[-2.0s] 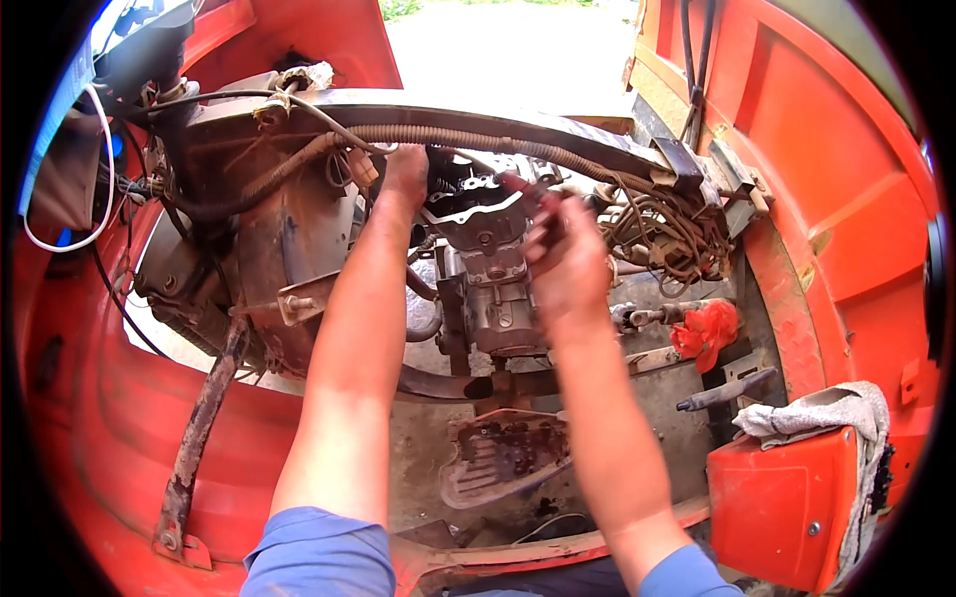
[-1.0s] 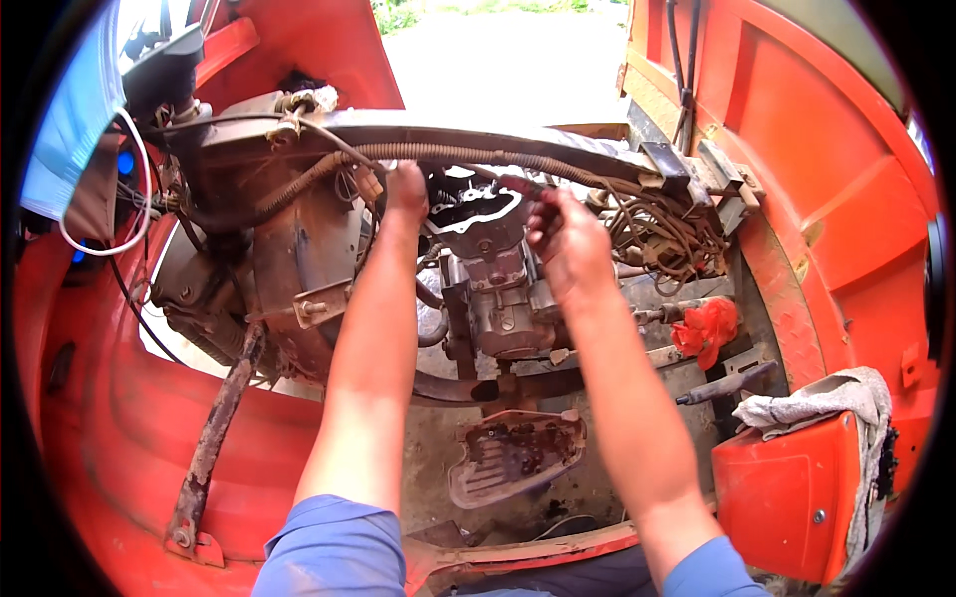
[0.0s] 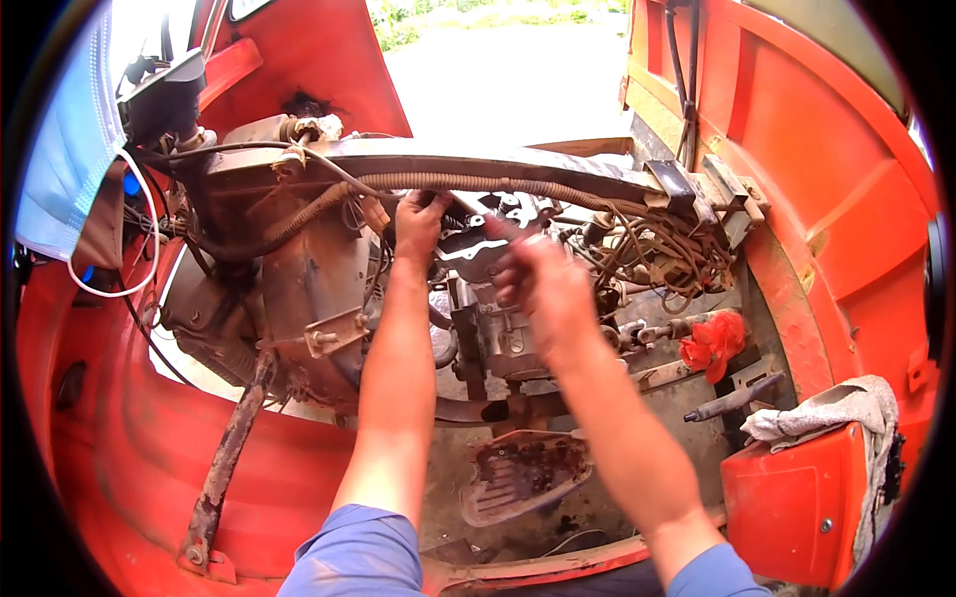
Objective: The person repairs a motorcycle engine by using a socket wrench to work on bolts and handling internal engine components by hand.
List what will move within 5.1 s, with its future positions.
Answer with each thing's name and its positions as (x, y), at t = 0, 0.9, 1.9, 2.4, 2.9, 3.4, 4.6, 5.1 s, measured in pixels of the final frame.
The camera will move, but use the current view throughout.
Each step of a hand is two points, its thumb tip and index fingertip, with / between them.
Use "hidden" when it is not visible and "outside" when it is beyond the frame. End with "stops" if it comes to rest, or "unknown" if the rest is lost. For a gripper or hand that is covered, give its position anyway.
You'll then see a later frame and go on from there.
ratchet wrench with red handle: (490, 221) (529, 199) (454, 226) (464, 228) (461, 237) (568, 383) outside outside
left hand: (447, 191)/(450, 187) (456, 187)/(458, 180) (458, 188)/(459, 188) (455, 190)/(460, 187) (454, 189)/(451, 182) (578, 327)/(559, 322) (763, 587)/(741, 589) (736, 574)/(713, 575)
right hand: (530, 239)/(511, 250) (593, 201)/(566, 211) (439, 243)/(442, 254) (454, 251)/(459, 261) (467, 271)/(468, 273) (568, 454)/(558, 436) outside outside

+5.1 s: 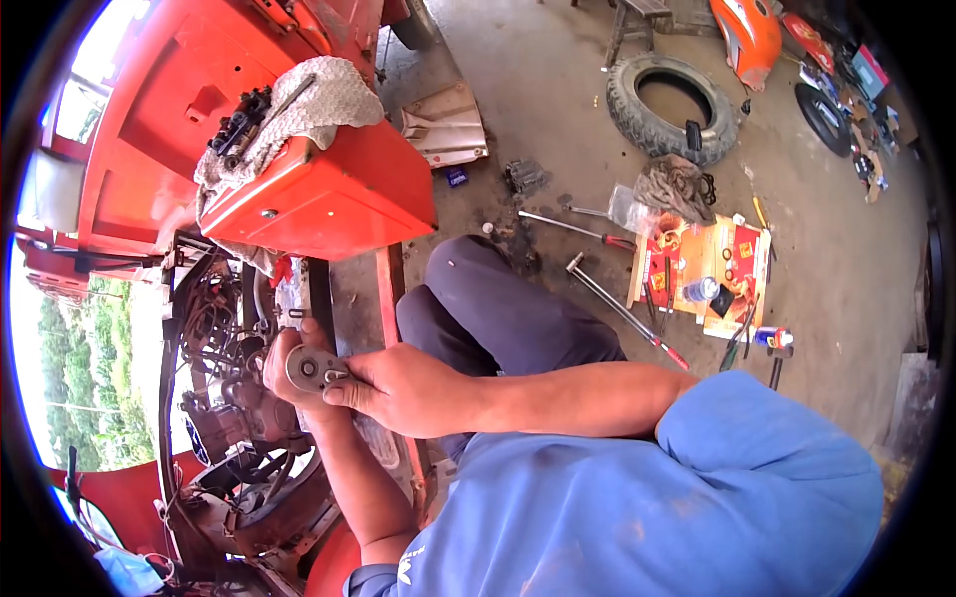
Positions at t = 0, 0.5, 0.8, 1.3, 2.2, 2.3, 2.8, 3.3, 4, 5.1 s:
ratchet wrench with red handle: (317, 372) (560, 219) (606, 277) (606, 276) hidden hidden hidden hidden hidden hidden
metal socket with extension bar: hidden (291, 377) (327, 390) hidden hidden hidden hidden hidden hidden hidden
left hand: (302, 319)/(308, 340) (305, 360)/(304, 371) (330, 418)/(330, 408) (281, 419)/(278, 418) (189, 463)/(196, 465) (191, 457)/(194, 458) stops
right hand: (333, 403)/(343, 388) (565, 238)/(569, 234) (612, 291)/(614, 288) (602, 246)/(601, 238) (390, 414)/(379, 409) (390, 412)/(380, 406) (380, 370)/(372, 363) stops

